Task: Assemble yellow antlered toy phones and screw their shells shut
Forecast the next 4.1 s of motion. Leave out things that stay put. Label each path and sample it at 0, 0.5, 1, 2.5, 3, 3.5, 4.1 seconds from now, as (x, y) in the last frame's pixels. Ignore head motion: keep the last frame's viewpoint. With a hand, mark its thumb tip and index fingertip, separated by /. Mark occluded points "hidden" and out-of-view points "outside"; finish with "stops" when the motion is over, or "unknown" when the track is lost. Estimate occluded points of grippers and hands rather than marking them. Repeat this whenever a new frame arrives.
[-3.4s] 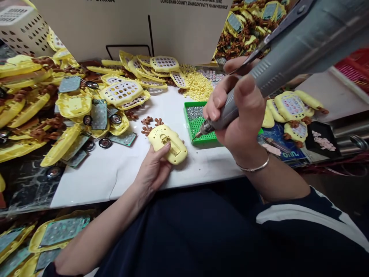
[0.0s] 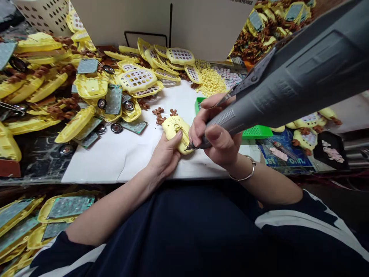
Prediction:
gray electric screwdriver: hidden (291, 65) (295, 35) stops
closed yellow antlered toy phone: (178, 134) (183, 135) (179, 149) (349, 107) (323, 101) stops
left hand: (190, 134)/(181, 118) (192, 135)/(184, 125) (178, 157)/(179, 146) (211, 155)/(209, 150) (187, 130)/(185, 131) (114, 72)/(118, 74) (66, 44)/(71, 43)

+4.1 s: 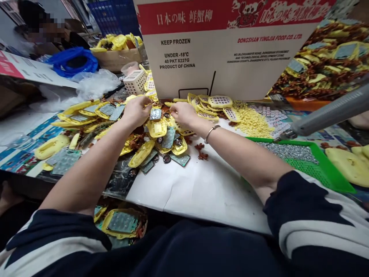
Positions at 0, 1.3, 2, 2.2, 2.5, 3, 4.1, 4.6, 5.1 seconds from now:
yellow back shell with brown antlers: hidden hidden (205, 186) (217, 188) (222, 186) (222, 183) (218, 187) (215, 186) (225, 187)
green circuit board with gray pad: (156, 114) (156, 104) (214, 217) (225, 224) (226, 224) (226, 219) (211, 208) (214, 204) (226, 205)
small round black speaker: hidden hidden (258, 203) (258, 210) (258, 217) (261, 215) (226, 187) (225, 187) hidden
left hand: (150, 107)/(152, 105) (147, 108)/(146, 106) (188, 188)/(192, 190) (201, 188)/(207, 191) (200, 195)/(210, 186) (231, 224)/(224, 201) (220, 198)/(210, 178) (219, 193)/(208, 175) (229, 195)/(211, 176)
right hand: (173, 113)/(170, 114) (156, 93)/(153, 83) (252, 205)/(241, 198) (271, 219)/(255, 214) (266, 230)/(253, 219) (263, 218)/(255, 214) (227, 187)/(224, 187) (229, 187)/(228, 191) (232, 227)/(230, 193)

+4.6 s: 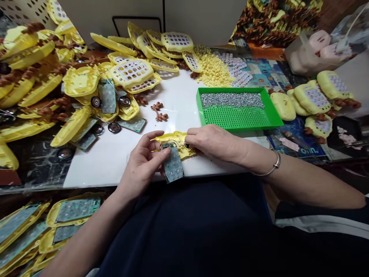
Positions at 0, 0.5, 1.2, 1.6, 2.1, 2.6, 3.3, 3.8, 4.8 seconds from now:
yellow back shell with brown antlers: (173, 144) (179, 141) (182, 144) (184, 144) (180, 141) (177, 140) (176, 142) stops
green circuit board with gray pad: (172, 162) (184, 160) (212, 148) (215, 146) (211, 137) (200, 135) (184, 131) (183, 131) (181, 132)
left hand: (174, 149)/(165, 135) (183, 148)/(168, 135) (177, 146)/(184, 132) (189, 143)/(193, 143) (190, 144)/(188, 150) (188, 150)/(186, 151) (177, 158)/(187, 149) (179, 158)/(186, 148) (181, 158)/(187, 149)
right hand: (190, 143)/(190, 147) (188, 178)/(187, 147) (214, 154)/(211, 129) (218, 149)/(213, 131) (223, 137)/(213, 121) (202, 135)/(201, 124) (191, 128)/(182, 123) (189, 128)/(180, 124) (186, 129)/(179, 125)

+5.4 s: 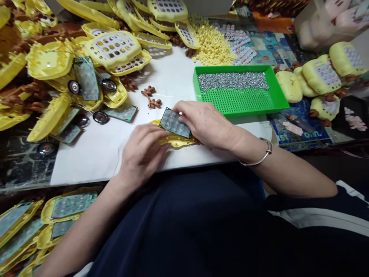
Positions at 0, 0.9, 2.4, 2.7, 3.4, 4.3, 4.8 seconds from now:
yellow back shell with brown antlers: (172, 134) (177, 142) (183, 141) (186, 140) stops
green circuit board with gray pad: (176, 123) (180, 139) (184, 139) stops
left hand: (169, 145)/(173, 132) (172, 154)/(153, 116) (187, 146)/(186, 146) stops
right hand: (179, 116)/(173, 115) (176, 131)/(169, 131) (223, 103)/(203, 100) unknown

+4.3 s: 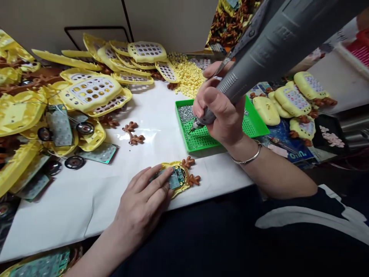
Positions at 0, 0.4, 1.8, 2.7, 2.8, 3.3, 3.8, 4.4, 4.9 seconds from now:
gray electric screwdriver: (277, 46) (270, 54) (223, 148) (288, 55) (285, 60) (296, 53) hidden hidden hidden
green circuit board with gray pad: (171, 178) (171, 178) (171, 178) (164, 180) (163, 180) (175, 175) (172, 175) (168, 176) (167, 178)
small round black speaker: (181, 175) (181, 175) hidden (181, 174) (181, 174) (192, 169) hidden hidden hidden
left hand: (168, 188)/(170, 190) (167, 188)/(169, 191) (167, 190)/(168, 193) (157, 197)/(159, 180) (156, 197)/(157, 182) (170, 191)/(170, 179) (167, 195)/(156, 167) (166, 195)/(159, 170) (159, 192)/(158, 170)
right hand: (201, 86)/(211, 86) (200, 92)/(208, 97) (163, 164)/(188, 145) (209, 96)/(216, 85) (211, 97)/(217, 91) (214, 89)/(217, 85) unknown

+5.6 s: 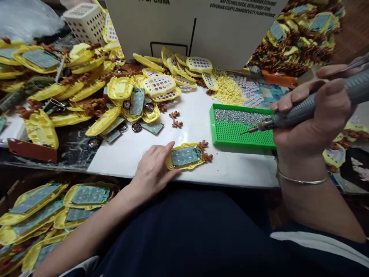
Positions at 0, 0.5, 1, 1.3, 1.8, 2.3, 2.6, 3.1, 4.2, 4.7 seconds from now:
gray electric screwdriver: (334, 99) outside outside stops
yellow front shell with keypad holes: (158, 84) (158, 84) (165, 85) (166, 79) (177, 93) (171, 112) (174, 117) (179, 125) (181, 133) (184, 141)
pale pink button keypad: hidden hidden hidden hidden hidden (253, 95) (247, 88) (212, 92) (193, 120) (185, 131)
left hand: (181, 169)/(179, 142) (177, 118)/(178, 115) (174, 90)/(167, 78) (174, 88)/(168, 65) (181, 73)/(191, 78) (168, 93)/(184, 91) (172, 97)/(186, 98) (168, 104)/(192, 107) (164, 116)/(186, 114) (171, 121)/(191, 119)

